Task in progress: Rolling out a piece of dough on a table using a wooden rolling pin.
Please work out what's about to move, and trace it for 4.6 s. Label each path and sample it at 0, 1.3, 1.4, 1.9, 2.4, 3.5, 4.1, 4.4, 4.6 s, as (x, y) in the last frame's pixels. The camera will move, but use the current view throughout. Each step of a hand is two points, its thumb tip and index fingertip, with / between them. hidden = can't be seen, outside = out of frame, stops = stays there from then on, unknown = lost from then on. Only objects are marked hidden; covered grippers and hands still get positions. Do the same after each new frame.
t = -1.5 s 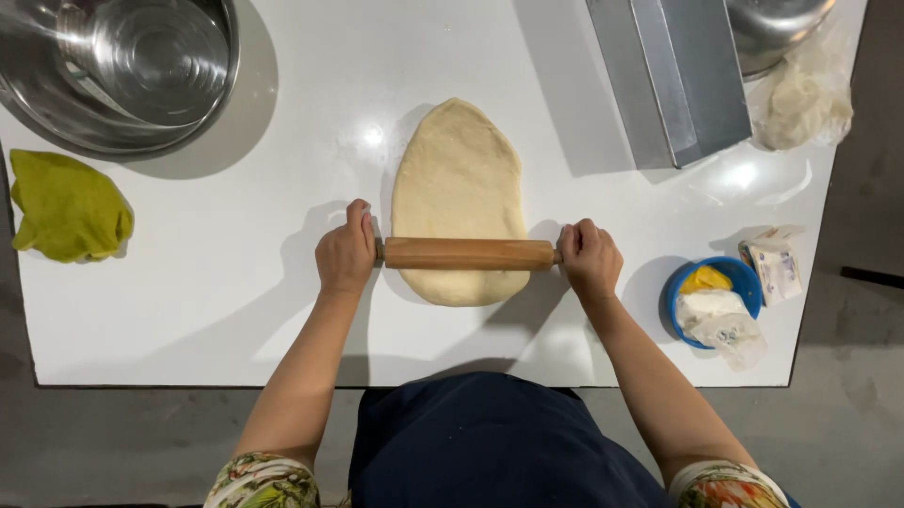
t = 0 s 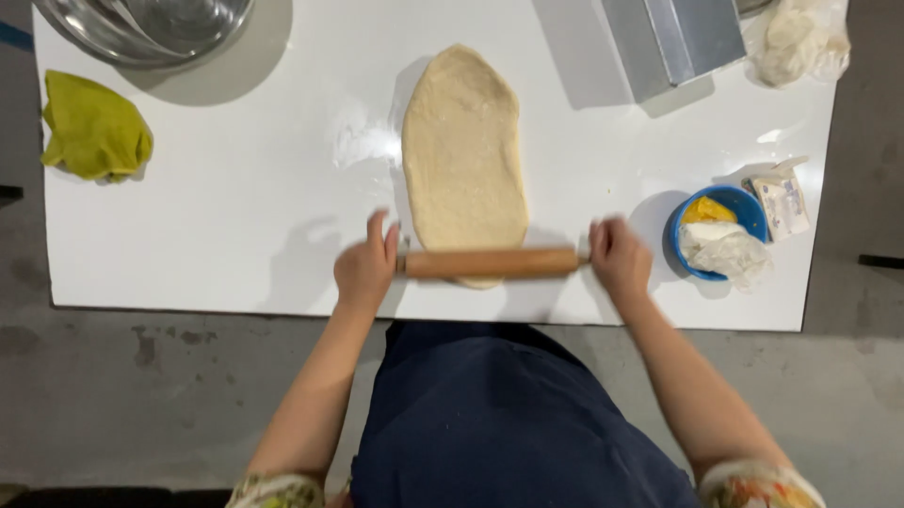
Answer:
wooden rolling pin: (492, 262) (482, 210) (466, 191) (448, 273) (477, 264) (470, 96) (465, 76) (462, 64) (461, 57)
pale sheet of dough: (465, 167) (467, 166) (467, 164) (468, 171) (466, 170) (462, 123) (461, 117) (460, 112) (459, 110)
left hand: (395, 233)/(385, 218) (378, 171)/(365, 151) (368, 146)/(356, 127) (351, 224)/(352, 209) (381, 227)/(370, 206) (355, 89)/(359, 73) (346, 65)/(352, 51) (343, 49)/(349, 34) (342, 41)/(346, 27)
right hand: (593, 224)/(604, 233) (586, 175)/(597, 178) (563, 170)/(575, 169) (542, 256)/(548, 253) (566, 240)/(577, 234) (572, 45)/(562, 48) (571, 28)/(560, 30) (571, 19)/(559, 19) (571, 13)/(560, 12)

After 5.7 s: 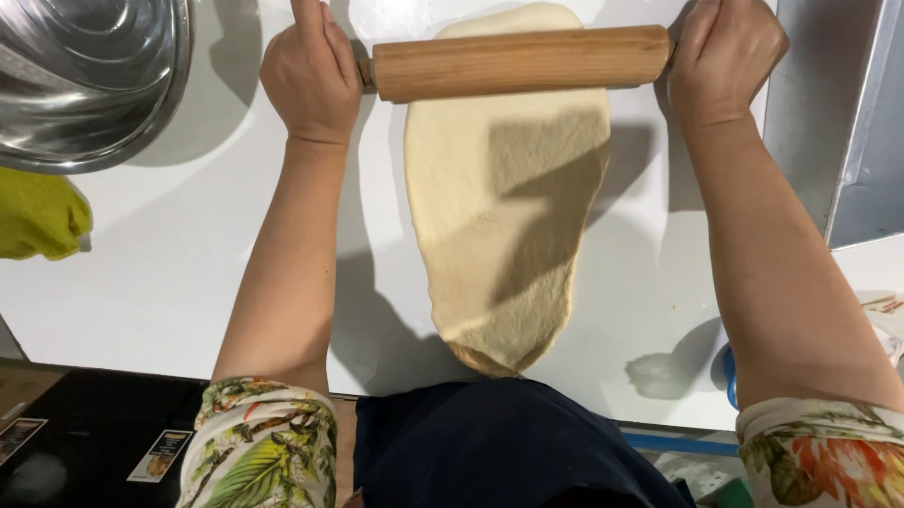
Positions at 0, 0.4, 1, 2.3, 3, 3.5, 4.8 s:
wooden rolling pin: (520, 62) (519, 42) (519, 8) (460, 7) (570, 129) (598, 52) (510, 343)
pale sheet of dough: (504, 188) (505, 179) (503, 194) (504, 207) (509, 216) (506, 207) (504, 240)
rectangular metal loaf pan: (853, 113) (853, 113) (853, 113) (853, 113) (853, 113) (853, 48) (857, 59)
left hand: (319, 15)/outside outside outside (265, 11)/outside outside outside (382, 304)/(379, 286)
right hand: (720, 7)/(711, 15) outside/(711, 15) outside outside (726, 156)/(728, 132) (771, 84)/(774, 59) (641, 316)/(642, 299)

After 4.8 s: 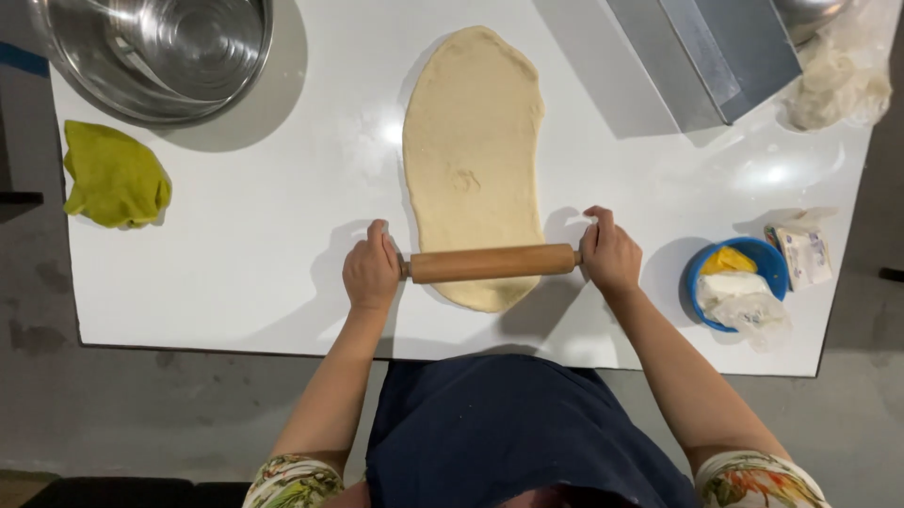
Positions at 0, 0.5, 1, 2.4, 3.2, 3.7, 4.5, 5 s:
wooden rolling pin: (492, 262) (501, 339) (505, 220) (470, 260) (456, 321) (492, 257) (522, 346) (486, 290)
pale sheet of dough: (473, 169) (475, 194) (474, 186) (473, 185) (478, 191) (477, 180) (480, 208) (478, 209)
left hand: (384, 235)/(381, 221) (399, 311)/(394, 297) (401, 208)/(386, 195) (368, 197)/(367, 183) (352, 291)/(338, 275) (385, 269)/(378, 257) (427, 326)/(423, 309) (387, 254)/(375, 237)
right hand: (594, 226)/(591, 214) (597, 305)/(594, 292) (603, 165)/(615, 149) (571, 256)/(575, 244) (549, 289)/(558, 273) (576, 182)/(579, 175) (614, 309)/(621, 302) (585, 275)/(588, 266)

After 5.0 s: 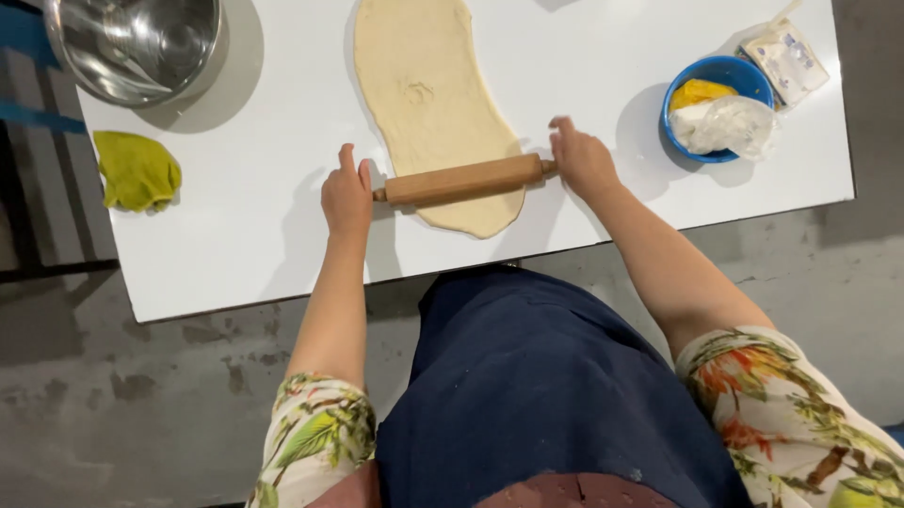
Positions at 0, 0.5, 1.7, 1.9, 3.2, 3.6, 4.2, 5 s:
wooden rolling pin: (463, 179) (459, 247) (428, 57) (411, 23) (426, 12) outside (419, 2) outside
pale sheet of dough: (431, 96) (430, 96) (408, 58) (394, 34) (391, 15) (392, 5) (389, 14) (365, 0)
left hand: (363, 165)/(349, 152) (356, 224)/(349, 215) (302, 57)/(295, 43) (286, 34)/(277, 16) outside outside outside (282, 6)/(276, 8)
right hand: (554, 136)/(557, 128) (539, 223)/(542, 210) outside outside outside outside outside outside

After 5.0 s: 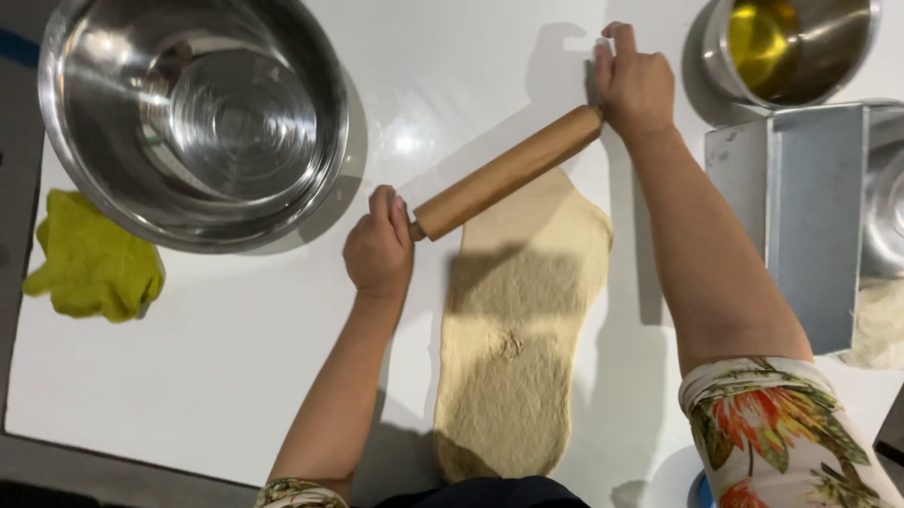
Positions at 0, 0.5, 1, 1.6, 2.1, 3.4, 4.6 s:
wooden rolling pin: (507, 172) (632, 228) (680, 231) (693, 240) stops
pale sheet of dough: (514, 322) (523, 364) (516, 352) (525, 420) outside outside (497, 300)
left hand: (401, 199)/(390, 190) (493, 215)/(482, 180) (520, 214)/(512, 213) (494, 382)/(495, 382) outside outside (466, 324)/(467, 304)
right hand: (603, 47)/(609, 36) (686, 311)/(651, 328) (665, 314)/(689, 301) (617, 440)/(632, 442) outside outside (525, 342)/(533, 321)

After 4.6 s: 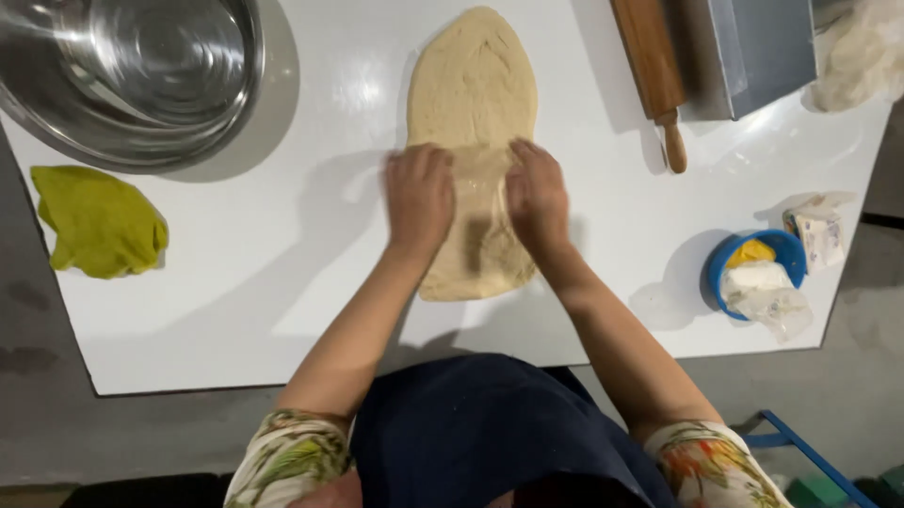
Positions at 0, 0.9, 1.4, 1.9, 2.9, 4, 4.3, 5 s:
left hand: (448, 180)/(444, 164) (475, 108)/(458, 64) (469, 60)/(434, 69) (431, 48)/(414, 79) (475, 106)/(465, 64) (472, 215)/(455, 174) (468, 231)/(463, 188) (468, 241)/(462, 208)
right hand: (510, 184)/(512, 163) (478, 93)/(489, 43) (488, 63)/(511, 53) (541, 64)/(549, 44) (492, 103)/(498, 62) (489, 211)/(502, 172) (504, 233)/(510, 195) (491, 258)/(489, 233)

